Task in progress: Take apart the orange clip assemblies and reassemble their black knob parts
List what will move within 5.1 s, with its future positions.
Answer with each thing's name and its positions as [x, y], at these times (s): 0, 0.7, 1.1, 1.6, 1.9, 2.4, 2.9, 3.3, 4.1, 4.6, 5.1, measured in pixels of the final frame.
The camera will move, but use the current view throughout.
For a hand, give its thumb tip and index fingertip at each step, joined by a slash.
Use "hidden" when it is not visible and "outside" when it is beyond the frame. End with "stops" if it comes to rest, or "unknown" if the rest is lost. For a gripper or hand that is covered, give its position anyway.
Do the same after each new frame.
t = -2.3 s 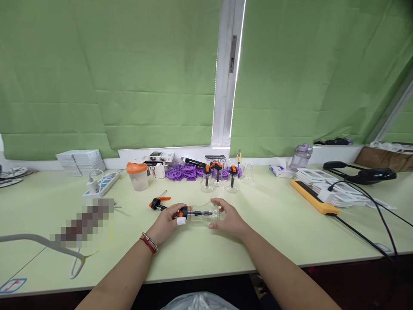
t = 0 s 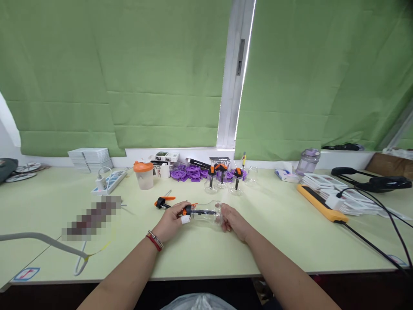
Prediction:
right hand: [222, 206]/[214, 206] [220, 211]/[217, 202] [220, 211]/[219, 198] [220, 208]/[215, 205] [219, 216]/[219, 199] [220, 209]/[215, 205] [218, 213]/[217, 198] [221, 207]/[214, 202] [221, 207]/[217, 199] [217, 218]/[218, 196] [218, 214]/[217, 198]

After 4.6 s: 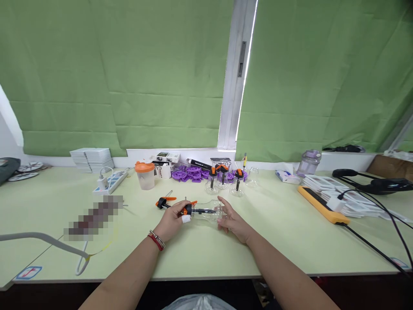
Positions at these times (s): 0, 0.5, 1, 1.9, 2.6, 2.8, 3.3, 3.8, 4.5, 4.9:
right hand: [218, 219]/[219, 197] [219, 215]/[218, 199] [222, 207]/[216, 204] [220, 212]/[218, 200] [222, 209]/[217, 201] [220, 217]/[220, 197] [220, 213]/[218, 199] [222, 209]/[217, 202] [220, 215]/[218, 198] [221, 212]/[217, 199]

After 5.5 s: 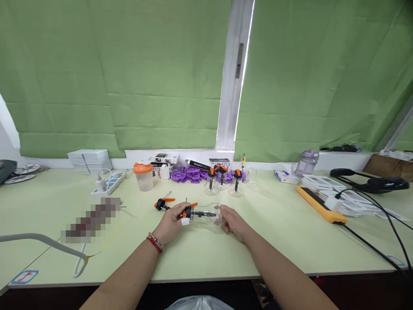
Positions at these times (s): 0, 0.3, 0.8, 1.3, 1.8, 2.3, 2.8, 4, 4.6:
black and orange pump head: [188, 212] [187, 211] [188, 212] [188, 212] [188, 212] [189, 203] [204, 198] [194, 173] [194, 173]
clear flask bottle: [209, 215] [209, 213] [209, 215] [209, 215] [209, 216] [206, 217] [203, 219] [194, 187] [194, 187]
black and orange pump head: [161, 204] [161, 204] [161, 204] [161, 204] [161, 204] [161, 204] [161, 204] [164, 205] [173, 208]
left hand: [191, 221]/[193, 206] [191, 219]/[194, 204] [191, 220]/[193, 206] [192, 221]/[194, 207] [191, 220]/[194, 206] [189, 213]/[185, 198] [195, 232]/[200, 227] [167, 211]/[166, 200] [172, 215]/[173, 201]
right hand: [222, 206]/[214, 209] [220, 210]/[214, 203] [219, 211]/[215, 203] [220, 208]/[214, 206] [221, 207]/[214, 208] [215, 219]/[212, 203] [208, 228]/[208, 204] [199, 194]/[200, 186] [251, 189]/[254, 185]

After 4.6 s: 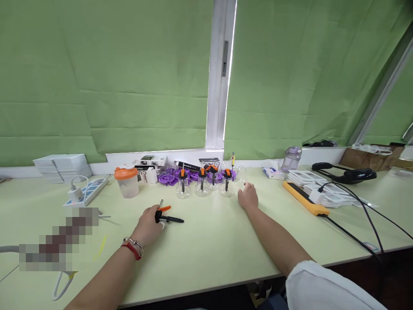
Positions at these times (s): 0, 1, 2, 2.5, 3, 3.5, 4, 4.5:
black and orange pump head: [159, 216] [163, 208] [161, 208] [164, 205] [170, 206] [171, 206] [178, 207] [178, 207]
clear flask bottle: [243, 176] [245, 175] [211, 196] [205, 202] [201, 205] stops
left hand: [159, 224]/[161, 207] [167, 220]/[169, 209] [171, 215]/[168, 206] [171, 214]/[170, 201] [179, 212]/[176, 201] [179, 212]/[177, 201] [186, 215]/[183, 202] [183, 211]/[182, 204]
right hand: [241, 189]/[244, 184] [241, 182]/[253, 179] [215, 203]/[219, 190] [212, 197]/[213, 191] [207, 199]/[208, 194] stops

